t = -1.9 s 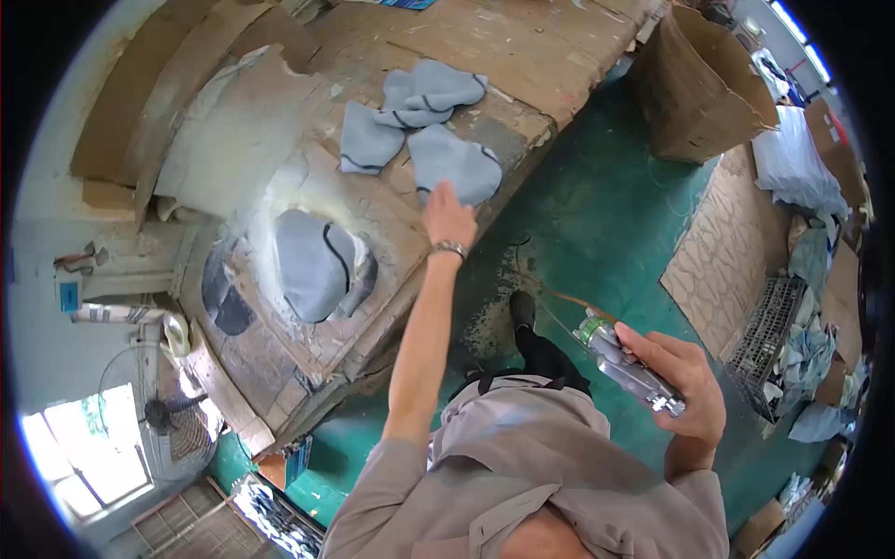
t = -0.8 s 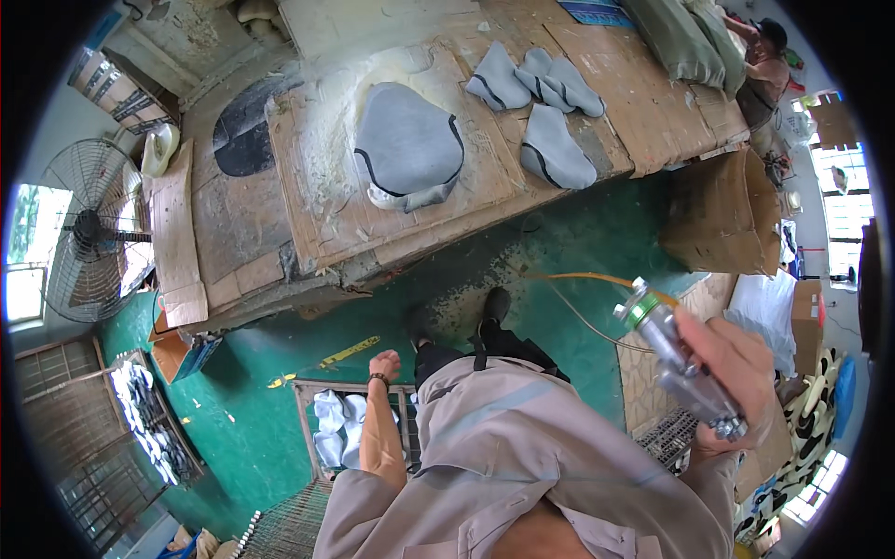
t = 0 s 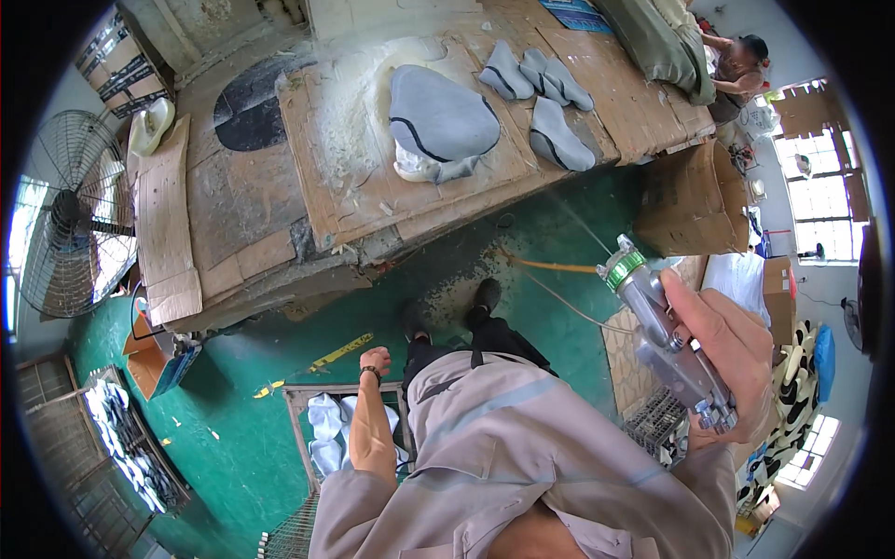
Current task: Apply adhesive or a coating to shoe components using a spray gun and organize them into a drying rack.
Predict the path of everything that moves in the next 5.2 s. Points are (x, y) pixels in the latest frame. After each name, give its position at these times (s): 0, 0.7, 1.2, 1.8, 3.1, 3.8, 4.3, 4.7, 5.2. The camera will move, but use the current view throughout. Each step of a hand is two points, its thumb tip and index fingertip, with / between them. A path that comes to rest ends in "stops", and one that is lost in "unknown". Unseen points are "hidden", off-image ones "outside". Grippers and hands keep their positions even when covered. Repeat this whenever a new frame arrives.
metal spray gun with green collar: (668, 335) (647, 416) (711, 320) (729, 235) (741, 240) (729, 265) (699, 294) (704, 287) (733, 266)
grey shoe upper with black trim: (441, 115) (441, 115) (441, 115) (441, 115) (434, 114) (451, 97) (582, 70) (591, 136) (584, 132)
left hand: (385, 349)/(388, 347) (384, 330)/(387, 327) (399, 341)/(399, 338) (411, 343)/(409, 342) (420, 141)/(416, 128) (447, 76)/(443, 66) (598, 62)/(596, 53) (607, 176)/(604, 161) (415, 360)/(416, 363)
right hand: (664, 354)/(675, 269) (653, 421)/(664, 360) (712, 342)/(716, 285) (725, 257)/(724, 201) (751, 258)/(732, 223) (731, 288)/(728, 241) (697, 313)/(704, 274) (704, 307)/(709, 268) (734, 285)/(731, 233)

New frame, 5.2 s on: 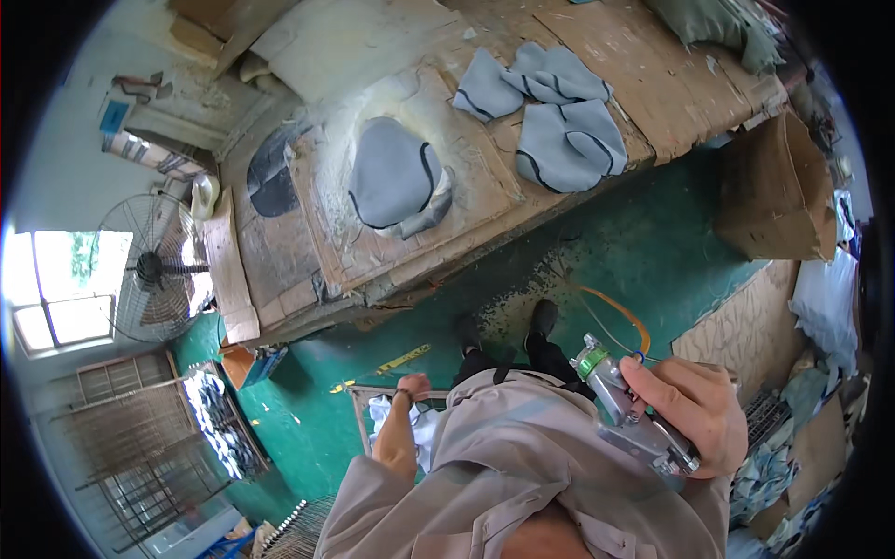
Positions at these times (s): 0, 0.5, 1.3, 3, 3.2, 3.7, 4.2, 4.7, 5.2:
metal spray gun with green collar: (629, 409) (509, 409) (301, 455) (651, 340) (626, 311) (541, 275) (591, 332) (623, 338) (658, 350)
left hand: (431, 381)/(433, 384) (423, 377)/(427, 375) (417, 368)/(420, 365) (438, 380)/(440, 379) (438, 359)/(439, 358) (437, 342)/(438, 339) (438, 340)/(439, 337) (375, 252)/(364, 245) (368, 199)/(361, 192)
right hand: (639, 431)/(632, 358) (520, 447)/(503, 357) (323, 470)/(276, 418) (652, 379)/(648, 293) (626, 351)/(622, 250) (559, 302)/(519, 210) (602, 349)/(568, 253) (624, 369)/(613, 281) (665, 377)/(656, 290)

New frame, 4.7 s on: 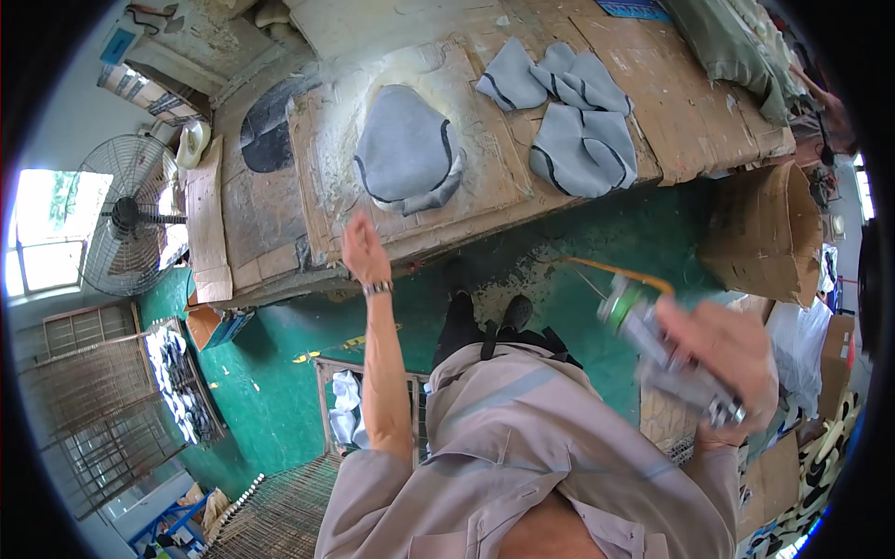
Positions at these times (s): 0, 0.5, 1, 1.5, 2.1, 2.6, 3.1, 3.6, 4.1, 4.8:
metal spray gun with green collar: (668, 356) (687, 370) (686, 375) (676, 394) (685, 405) (644, 410) (424, 434) (291, 436) (280, 482) (453, 511)
grey shoe upper with black trim: (404, 145) (408, 140) (415, 124) (550, 86) (542, 135) stops
left hand: (374, 225)/(363, 215) (376, 168)/(369, 159) (374, 126)/(368, 118) (509, 87)/(504, 73) (472, 289)/(466, 283) (410, 375)/(411, 377) (375, 316)/(379, 313) (385, 345)/(386, 342) (381, 343)/(384, 341) (352, 246)/(345, 235)
right hand: (662, 384)/(671, 304) (686, 394)/(697, 317) (688, 408)/(694, 332) (662, 417)/(694, 365) (684, 425)/(700, 365) (637, 450)/(657, 364) (434, 457)/(418, 380) (314, 457)/(265, 390) (304, 497)/(255, 448) (466, 525)/(452, 479)

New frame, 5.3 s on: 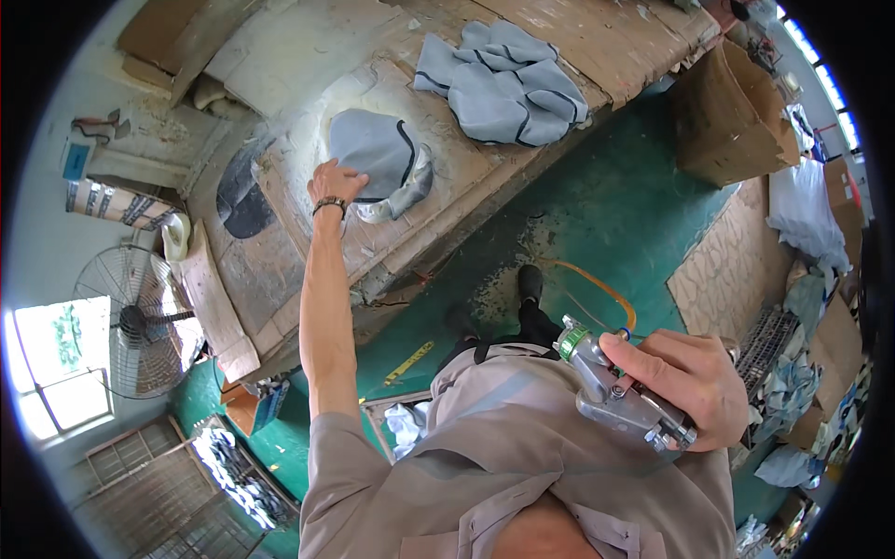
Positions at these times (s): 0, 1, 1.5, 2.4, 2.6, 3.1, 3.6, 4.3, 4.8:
metal spray gun with green collar: (618, 389) (602, 215) (580, 181) (627, 193) (642, 224) (674, 191) (654, 219) (474, 267) (413, 284)
grey shoe upper with black trim: (371, 152) (487, 105) stops
grey shoe upper with black trim: hidden (367, 153) (367, 153) (367, 153) (367, 153) (367, 153) (372, 151) (299, 164) (243, 224)
left hand: (364, 179)/(354, 172) (456, 407)/(455, 410) (412, 352)/(414, 351) (393, 291)/(390, 285) (356, 260)/(349, 254) (361, 203)/(350, 193) (349, 186)/(342, 183) (255, 174)/(251, 168) (250, 253)/(233, 248)
right hand: (634, 410)/(617, 330) (632, 244)/(572, 148) (610, 214)/(568, 135) (636, 231)/(613, 129) (656, 262)/(619, 166) (682, 241)/(653, 156) (669, 240)/(625, 167) (490, 297)/(459, 223) (430, 312)/(401, 237)

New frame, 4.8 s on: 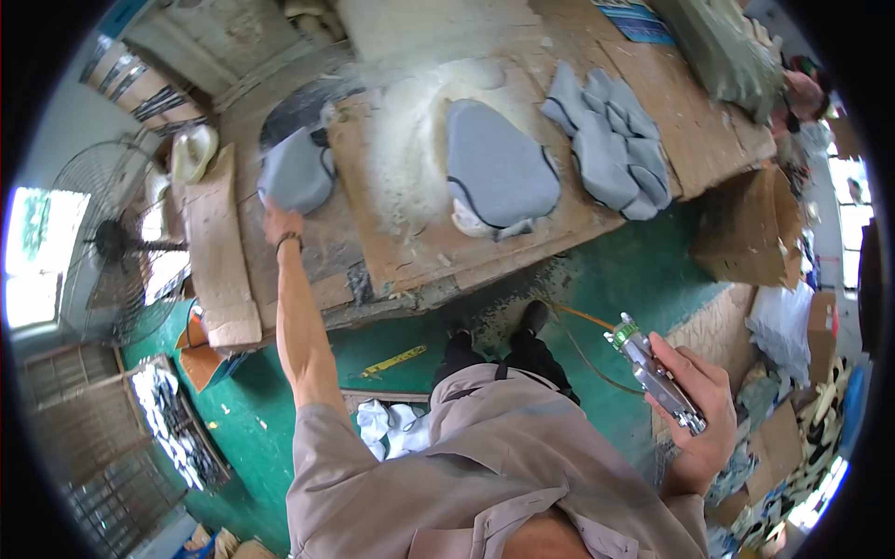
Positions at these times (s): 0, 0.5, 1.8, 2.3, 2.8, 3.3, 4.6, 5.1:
metal spray gun with green collar: (654, 375) (714, 381) (654, 464) (590, 528) (670, 480) (690, 459) (763, 331) (759, 330)
grey shoe upper with black trim: (499, 164) (499, 164) (499, 164) (499, 164) (499, 164) (498, 159) (604, 162) (604, 162)
left hand: (291, 209)/(270, 194) (363, 320)/(346, 313) (416, 375)/(413, 370) (419, 386)/(417, 381) (464, 231)/(449, 210) (483, 173)/(472, 157) (453, 258)/(445, 229) (451, 419)/(447, 415)
right hand: (656, 398)/(662, 335) (716, 394)/(723, 333) (654, 468)/(671, 424) (607, 524)/(605, 504) (665, 490)/(686, 449) (685, 462)/(703, 424) (757, 349)/(766, 300) (755, 350)/(767, 291)

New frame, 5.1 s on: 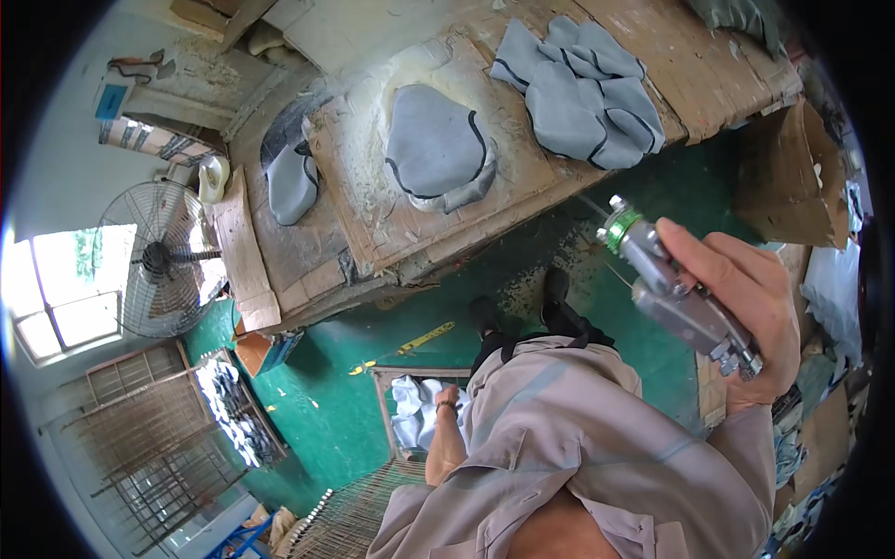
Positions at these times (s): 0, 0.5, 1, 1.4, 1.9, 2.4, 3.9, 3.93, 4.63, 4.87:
metal spray gun with green collar: (675, 291) (678, 363) (698, 372) (737, 339) (666, 302) (500, 294) (645, 363) (653, 355) (493, 429) (399, 430)
grey shoe upper with black trim: (434, 141) (434, 141) (434, 141) (437, 136) (411, 147) (271, 192) (313, 146) stops
left hand: (458, 391)/(455, 387) (439, 337)/(438, 329) (410, 198)/(397, 182) (407, 174)/(400, 166) (358, 164)/(351, 157) (236, 193)/(229, 187) (452, 364)/(446, 361) (452, 363)/(446, 358) (436, 345)/(433, 339) (434, 356)/(432, 351)
right hand: (680, 327)/(678, 219) (678, 396)/(693, 285) (709, 395)/(701, 319) (738, 347)/(739, 274) (682, 331)/(667, 245) (515, 325)/(486, 251) (651, 371)/(638, 283) (657, 365)/(648, 277) (505, 447)/(482, 376) (424, 447)/(371, 378)

